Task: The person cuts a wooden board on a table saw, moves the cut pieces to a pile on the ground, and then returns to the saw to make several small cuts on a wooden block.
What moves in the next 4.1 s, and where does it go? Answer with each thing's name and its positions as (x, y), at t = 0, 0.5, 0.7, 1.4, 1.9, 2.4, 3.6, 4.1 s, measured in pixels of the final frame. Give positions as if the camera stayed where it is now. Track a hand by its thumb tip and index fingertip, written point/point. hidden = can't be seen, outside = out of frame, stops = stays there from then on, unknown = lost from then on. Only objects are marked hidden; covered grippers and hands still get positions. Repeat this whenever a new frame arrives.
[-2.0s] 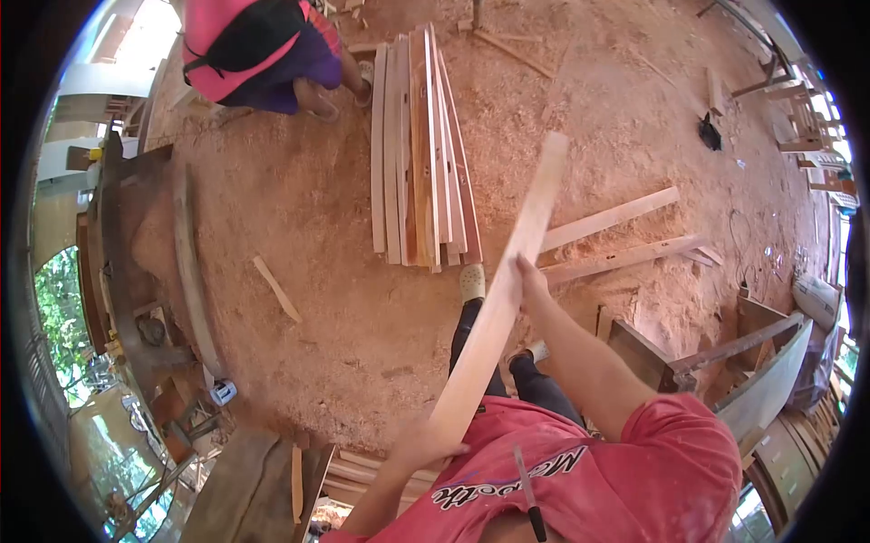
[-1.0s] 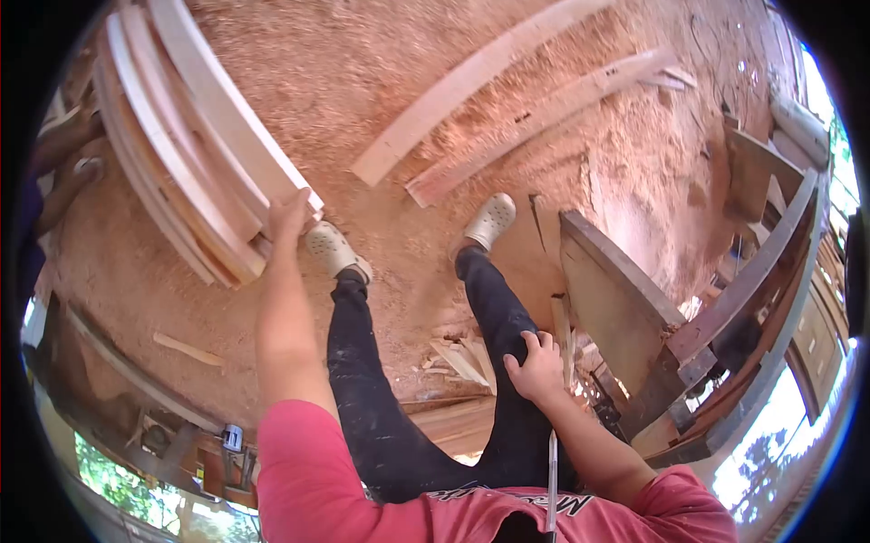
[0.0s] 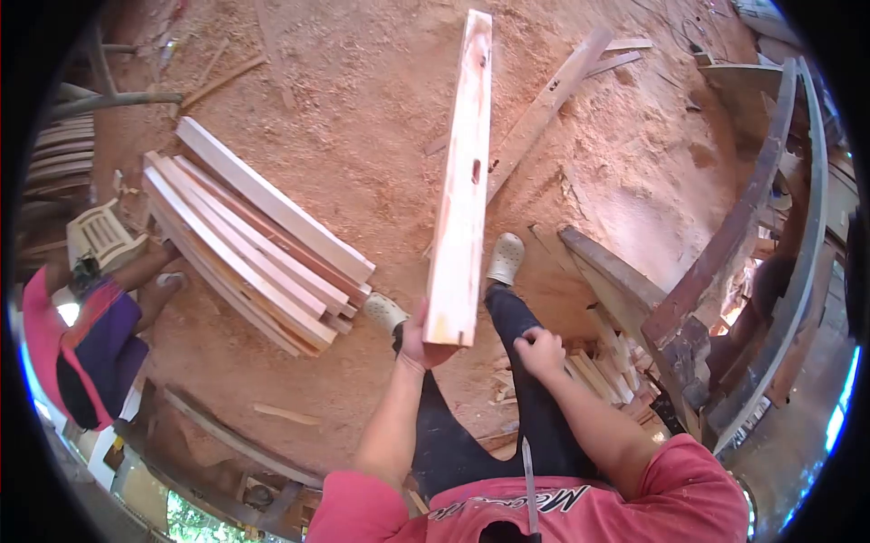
pale wooden plank with mortise slots: (462, 176) (483, 323) (485, 336) (397, 367) (257, 259) (298, 182) stops
reddish wooden plank with mortise slots: (537, 115) (537, 115) (537, 115) (537, 115) (537, 115) (537, 115) (531, 165) (479, 276)
left hand: (418, 297)/(462, 292) (454, 466)/(423, 453) (442, 504)/(412, 477) (401, 491)/(375, 469) (322, 366)/(307, 353) (315, 274)/(335, 281) (473, 288)/(470, 289) (432, 451)/(439, 434)
right hand: (518, 343)/(528, 337) (451, 281)/(447, 285) (461, 336)/(443, 328) (402, 336)/(402, 334) (334, 335)/(340, 303) (514, 389)/(529, 363) (536, 362)/(545, 349) (503, 213)/(481, 232)

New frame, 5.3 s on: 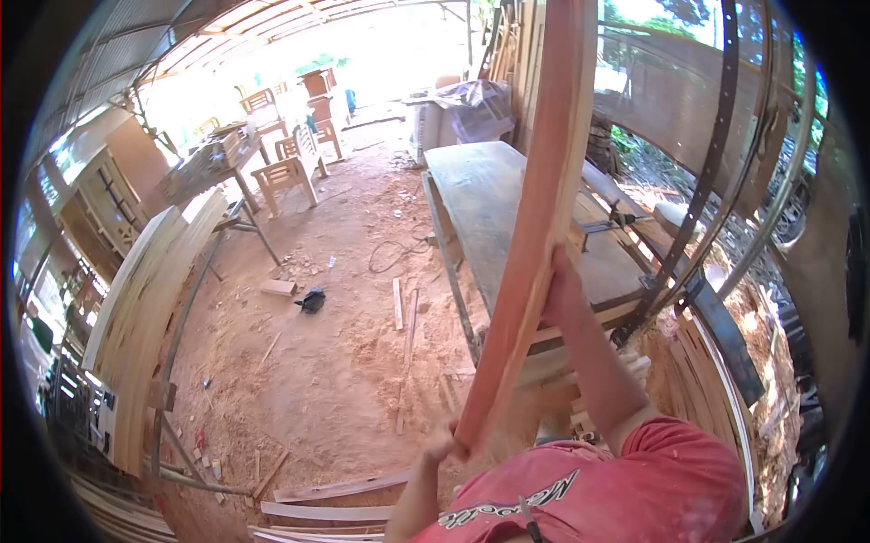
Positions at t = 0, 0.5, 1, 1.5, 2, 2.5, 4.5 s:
reddish wooden plank with mortise slots: (537, 224) (584, 158) (554, 136) (560, 142) (556, 162) (551, 167) (540, 182)
left hand: (467, 446)/(474, 424) (488, 331)/(484, 328) (535, 269)/(528, 263) (579, 215)/(560, 194) (575, 213)/(559, 198) (572, 209)/(557, 195) (555, 191)/(537, 183)
right hand: (558, 244)/(518, 244) (611, 108)/(603, 110) (579, 123)/(576, 124) (577, 118)/(569, 120) (570, 134)/(567, 137) (568, 136)/(564, 138) (548, 129)/(544, 127)

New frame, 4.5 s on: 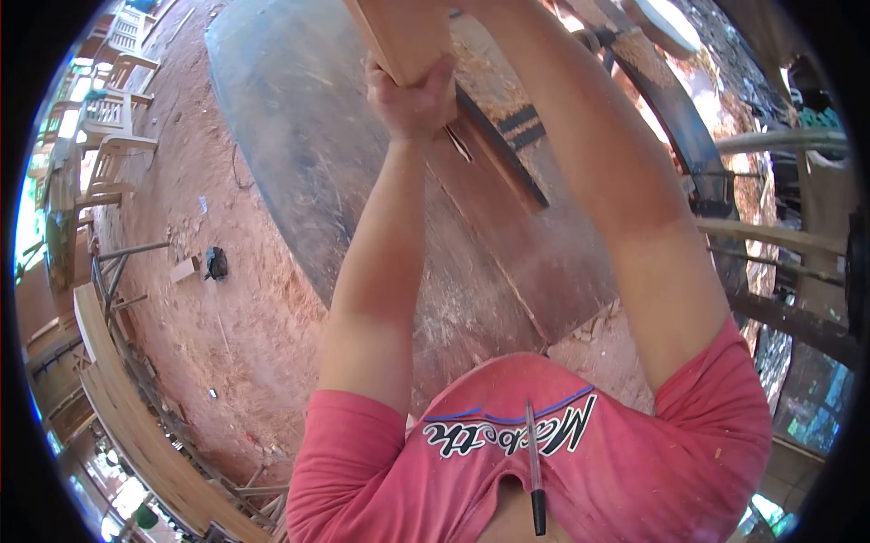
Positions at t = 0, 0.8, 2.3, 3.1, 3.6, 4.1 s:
reddish wooden plank with mortise slots: (405, 27) outside (45, 365) outside outside (666, 430)
left hand: (448, 59)/(394, 50) (409, 21)/(362, 11) (341, 427)/(320, 410) outside unknown
right hand: outside outside (117, 488)/(84, 436) (244, 541)/(226, 528) unknown

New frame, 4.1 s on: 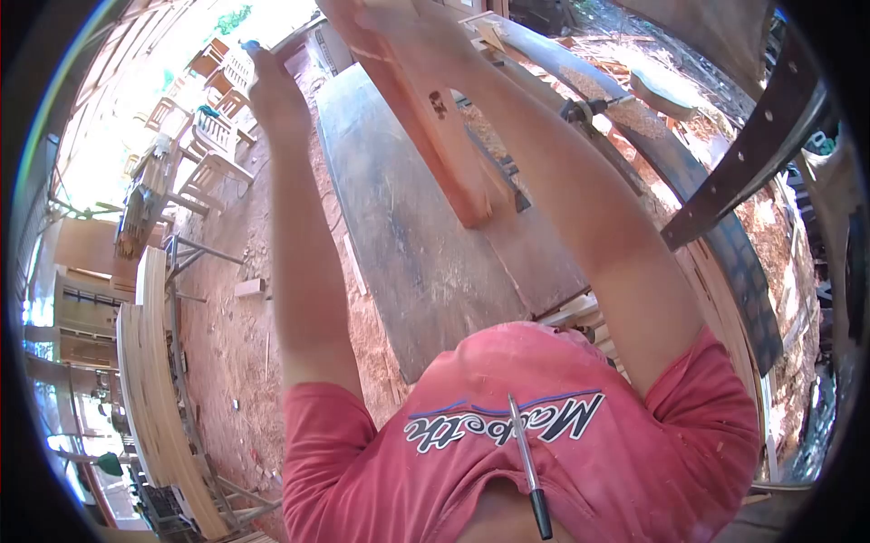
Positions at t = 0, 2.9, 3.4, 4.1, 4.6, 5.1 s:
reddish wooden plank with mortise slots: (401, 68) hidden (436, 76) (412, 55) (361, 45) (317, 96)

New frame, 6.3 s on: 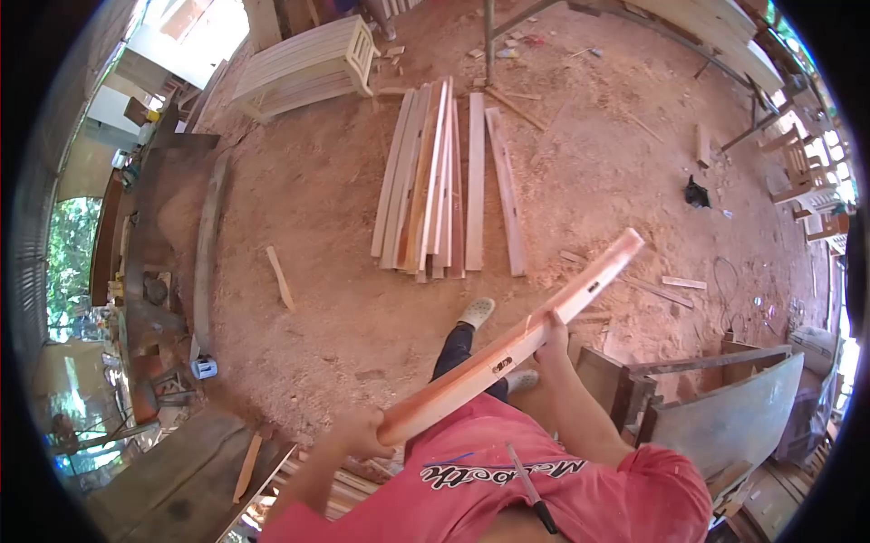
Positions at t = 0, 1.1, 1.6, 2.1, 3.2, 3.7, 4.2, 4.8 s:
reddish wooden plank with mortise slots: (517, 346) (462, 169) (467, 184) stops
left hand: (393, 453)/(379, 425) (473, 208)/(449, 208) (468, 315)/(458, 303) (527, 326)/(525, 310) (546, 411)/(545, 400) (479, 435)/(480, 422) (515, 439)/(517, 432) (549, 441)/(553, 439)
right hand: (553, 308)/(544, 308) (555, 483)/(548, 487) (553, 423)/(561, 417) (382, 496)/(376, 490) (380, 500)/(376, 492) (431, 527)/(429, 523) (485, 512)/(484, 509) (477, 497)/(477, 494)

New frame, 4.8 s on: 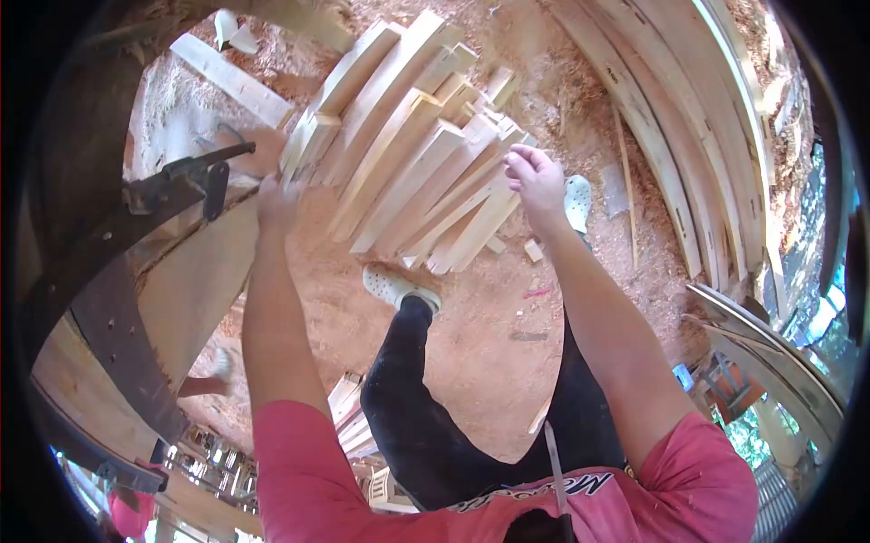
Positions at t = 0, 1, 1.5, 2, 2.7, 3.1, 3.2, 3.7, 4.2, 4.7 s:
bundle of short wooden blocks: (394, 166) (394, 159) (405, 160) (399, 170) (407, 161) (421, 257) (428, 319) (342, 519) outside hidden
left hand: (295, 182)/(288, 179) (315, 233)/(331, 227) (326, 220)/(342, 202) (327, 239)/(340, 217) (330, 228)/(341, 209) (321, 310)/(327, 290) (325, 365)/(330, 344) (297, 519)/(287, 497) unknown
right hand: (508, 153)/(506, 147) (434, 77)/(458, 53) (445, 85)/(447, 66) (437, 96)/(426, 80) (444, 78)/(429, 82) (526, 201)/(499, 175) (552, 280)/(523, 240) outside/(371, 541) unknown

